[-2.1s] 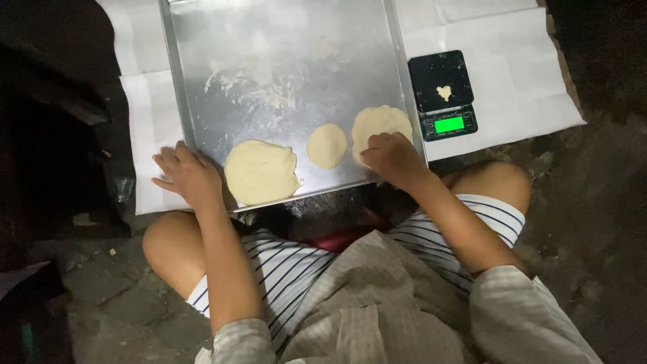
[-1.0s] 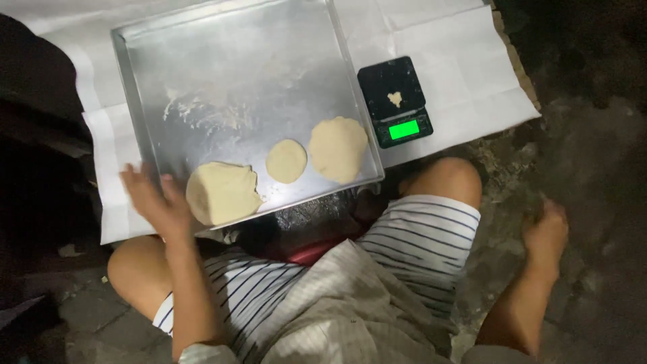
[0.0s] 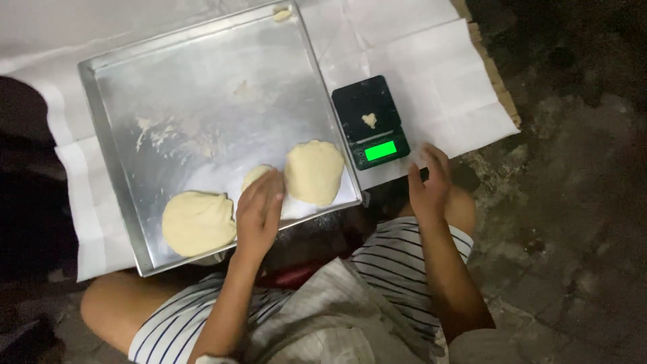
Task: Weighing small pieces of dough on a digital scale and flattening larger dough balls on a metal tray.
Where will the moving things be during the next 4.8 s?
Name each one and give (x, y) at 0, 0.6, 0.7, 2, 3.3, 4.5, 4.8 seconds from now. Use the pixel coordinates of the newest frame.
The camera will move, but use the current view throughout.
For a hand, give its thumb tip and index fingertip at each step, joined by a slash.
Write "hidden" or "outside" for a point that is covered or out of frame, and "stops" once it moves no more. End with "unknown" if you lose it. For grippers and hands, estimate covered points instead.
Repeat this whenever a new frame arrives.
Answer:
left hand: (281, 194)/(281, 176) outside outside (298, 284)/(299, 289) (266, 220)/(243, 191) (262, 219)/(245, 194) (261, 219)/(243, 194)
right hand: (413, 160)/(418, 150) (274, 162)/(278, 164) (283, 157)/(284, 156) (310, 187)/(309, 181) (266, 201)/(274, 204) (264, 211)/(267, 209) (291, 196)/(290, 196)

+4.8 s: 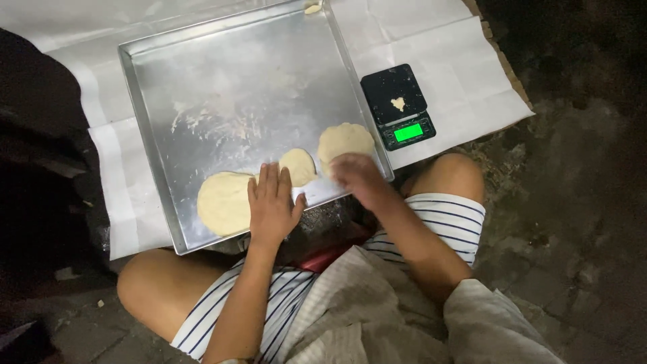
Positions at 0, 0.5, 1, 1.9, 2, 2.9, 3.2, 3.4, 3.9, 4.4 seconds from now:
left hand: (302, 193)/(285, 168) (300, 194)/(285, 168) (301, 193)/(286, 167) (297, 191)/(286, 171) (297, 190)/(287, 171) (293, 192)/(285, 173) (293, 190)/(285, 171) (294, 191)/(287, 172) (293, 190)/(286, 172) (322, 216)/(328, 204)
right hand: (334, 169)/(332, 170) (410, 95)/(414, 79) (431, 109)/(433, 115) (326, 180)/(328, 172) (315, 188)/(320, 178) (314, 179)/(319, 189) (330, 177)/(323, 173) (405, 115)/(395, 121) (434, 93)/(453, 87) (342, 218)/(324, 188)

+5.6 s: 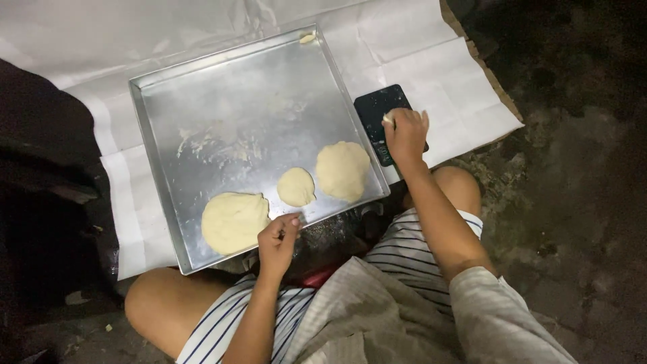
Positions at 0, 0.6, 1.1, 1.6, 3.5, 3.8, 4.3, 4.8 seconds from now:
small dough piece: (387, 119) (302, 241) (308, 270) (340, 271) hidden hidden (356, 209) (319, 124)
left hand: (295, 221)/(299, 216) (282, 215)/(299, 206) (295, 249)/(323, 209) (325, 286)/(338, 223) (344, 254)/(343, 205) (350, 230)/(344, 191) (357, 222)/(341, 195) (322, 133)/(317, 124)
right hand: (383, 120)/(388, 118) (296, 256)/(298, 208) (312, 305)/(308, 232) (361, 266)/(355, 196) (382, 220)/(371, 173) (383, 213)/(349, 186) (394, 181)/(344, 166) (460, 149)/(472, 124)

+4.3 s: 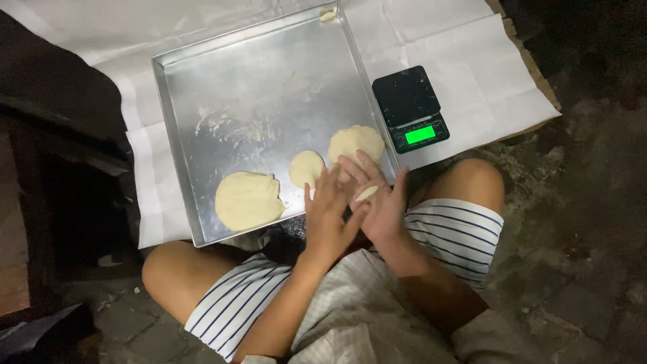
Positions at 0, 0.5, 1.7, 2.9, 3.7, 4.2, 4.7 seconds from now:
small dough piece: (367, 193) (335, 108) (329, 22) (336, 22) stops
left hand: (368, 207)/(354, 178) (340, 114)/(336, 105) (329, 26)/(329, 23) (316, 23)/(316, 21) (311, 54)/(309, 55) (298, 197)/(297, 195) (296, 208)/(302, 210)
right hand: (411, 168)/(360, 149) (486, 137)/(503, 110) (439, 132)/(449, 113) (445, 130)/(451, 115) (436, 136)/(451, 117) (397, 161)/(402, 155) (334, 184)/(336, 174)

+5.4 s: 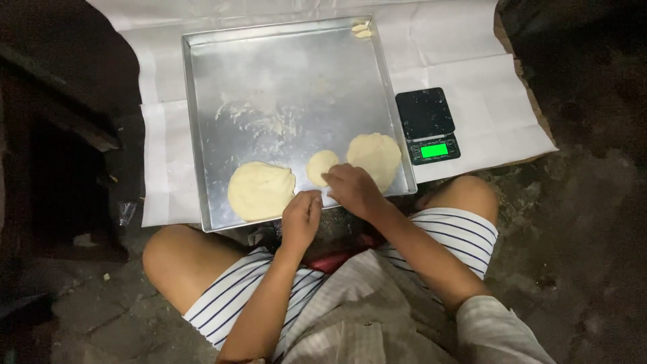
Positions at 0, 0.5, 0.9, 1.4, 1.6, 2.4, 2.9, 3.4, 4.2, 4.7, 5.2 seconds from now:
small dough piece: hidden hidden hidden hidden hidden (333, 183) (371, 185) (433, 120) (439, 103) (441, 114) (434, 118)
left hand: (316, 198)/(320, 203) (315, 197)/(321, 202) (324, 195)/(319, 188) (328, 189)/(327, 176) (328, 184)/(325, 176) (334, 187)/(331, 175) (329, 183)/(328, 176) (336, 184)/(318, 159) (334, 182)/(318, 158) stops
right hand: (324, 187)/(328, 180) (328, 188)/(323, 172) (330, 181)/(332, 183) (333, 187)/(334, 185) (335, 190)/(333, 166) (332, 183)/(334, 189) (367, 186)/(365, 182) (434, 117)/(447, 93) (434, 119)/(450, 91) (438, 120)/(452, 99) (442, 117)/(450, 99)

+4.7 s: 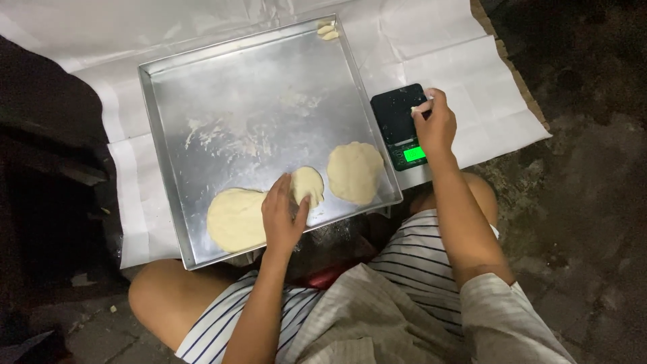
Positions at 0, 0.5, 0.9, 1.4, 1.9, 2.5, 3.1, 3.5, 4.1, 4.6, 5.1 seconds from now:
small dough piece: (416, 110) (409, 116) (416, 108) (409, 115) (408, 118) (403, 120) stops
left hand: (308, 197)/(290, 175) (306, 196)/(288, 175) (304, 196)/(287, 174) (300, 196)/(290, 177) (294, 197)/(291, 180) (292, 199)/(290, 179) (291, 201)/(291, 182) (293, 195)/(290, 187) (287, 192)/(289, 194) (293, 204)/(295, 188) (310, 209)/(305, 186)
right hand: (415, 115)/(426, 93) (417, 112)/(424, 93) (419, 108)/(431, 102) (412, 117)/(408, 112) (414, 117)/(410, 105) (413, 116)/(413, 106) (420, 112)/(414, 102) (378, 140)/(385, 144) (310, 198)/(315, 201) (313, 194)/(309, 191) (312, 195)/(312, 197)

